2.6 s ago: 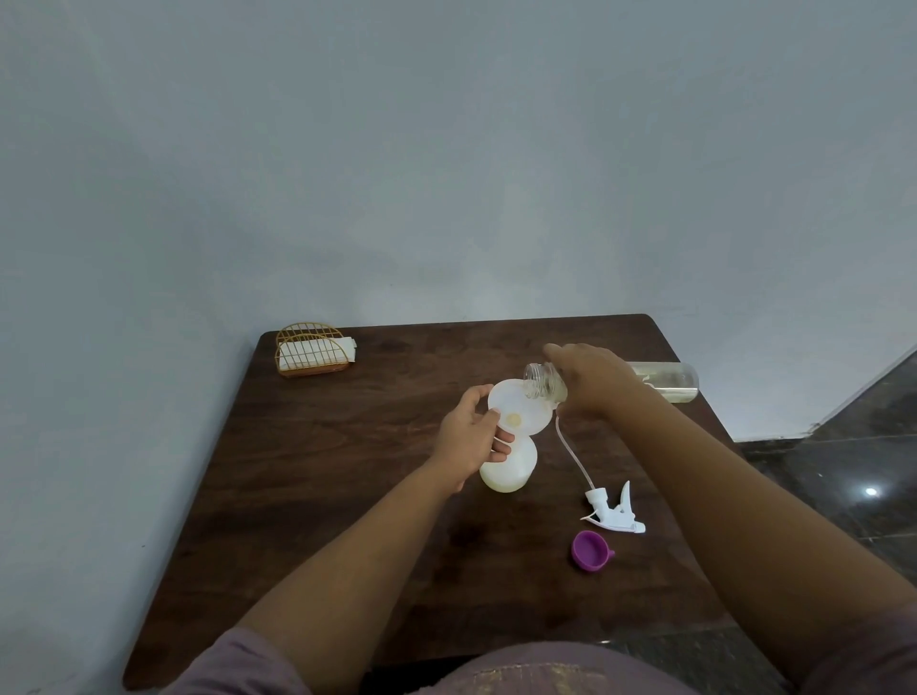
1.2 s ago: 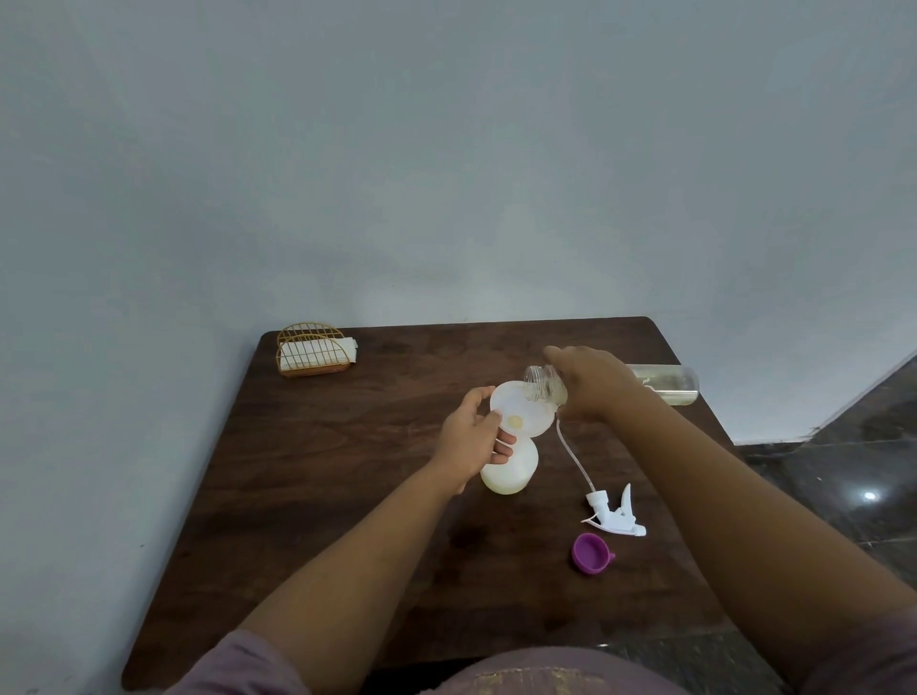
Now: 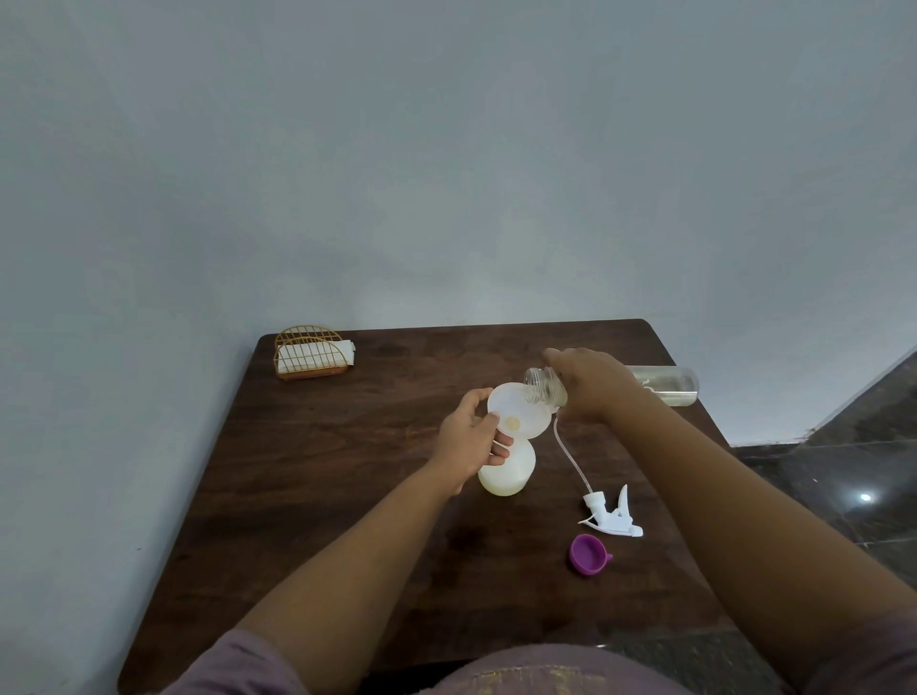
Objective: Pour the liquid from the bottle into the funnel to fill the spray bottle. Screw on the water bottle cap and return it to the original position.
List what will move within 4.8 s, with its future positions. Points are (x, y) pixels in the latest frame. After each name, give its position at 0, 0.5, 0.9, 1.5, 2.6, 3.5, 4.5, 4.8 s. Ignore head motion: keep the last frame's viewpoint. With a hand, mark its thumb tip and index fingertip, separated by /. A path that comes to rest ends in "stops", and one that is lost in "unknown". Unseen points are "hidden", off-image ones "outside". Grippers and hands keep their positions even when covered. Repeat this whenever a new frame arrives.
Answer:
clear water bottle: (612, 385) (612, 385) (612, 385) (612, 384) (589, 397) (594, 458) (435, 493) (400, 472)
left hand: (496, 413)/(493, 392) (496, 414)/(493, 392) (496, 414)/(493, 391) (495, 414)/(492, 391) (498, 413)/(492, 391) (483, 426)/(467, 412) (442, 504)/(430, 466) (411, 481)/(395, 453)
right hand: (560, 411)/(558, 376) (560, 411)/(558, 376) (561, 412)/(559, 377) (561, 409)/(558, 375) (554, 408)/(553, 374) (577, 442)/(588, 416) (405, 492)/(425, 442) (385, 485)/(396, 430)

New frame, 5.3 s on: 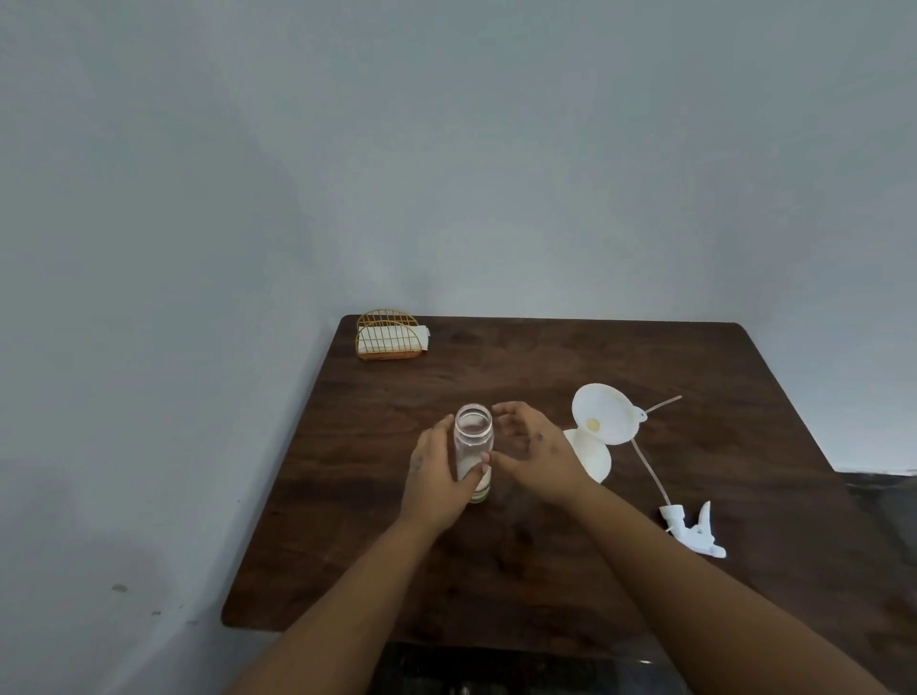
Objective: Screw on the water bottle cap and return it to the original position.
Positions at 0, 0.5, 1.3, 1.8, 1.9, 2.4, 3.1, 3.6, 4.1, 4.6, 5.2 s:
purple bottle cap: hidden hidden (608, 570) (524, 423) (511, 412) (478, 420) (473, 415) (467, 415) stops
left hand: (483, 460)/(454, 419) (566, 557)/(515, 504) (548, 559)/(498, 514) (487, 471)/(443, 414) (496, 460)/(452, 405) (497, 450)/(486, 414) (493, 452)/(490, 411) stops
right hand: (481, 456)/(493, 414) (620, 548)/(629, 519) (585, 564)/(586, 522) (523, 415)/(532, 409) (501, 416)/(522, 406) (469, 445)/(472, 388) (469, 430)/(470, 394) (476, 437)/(460, 397) (449, 441)/(478, 377) (481, 441)/(452, 407) (477, 438)/(456, 401)

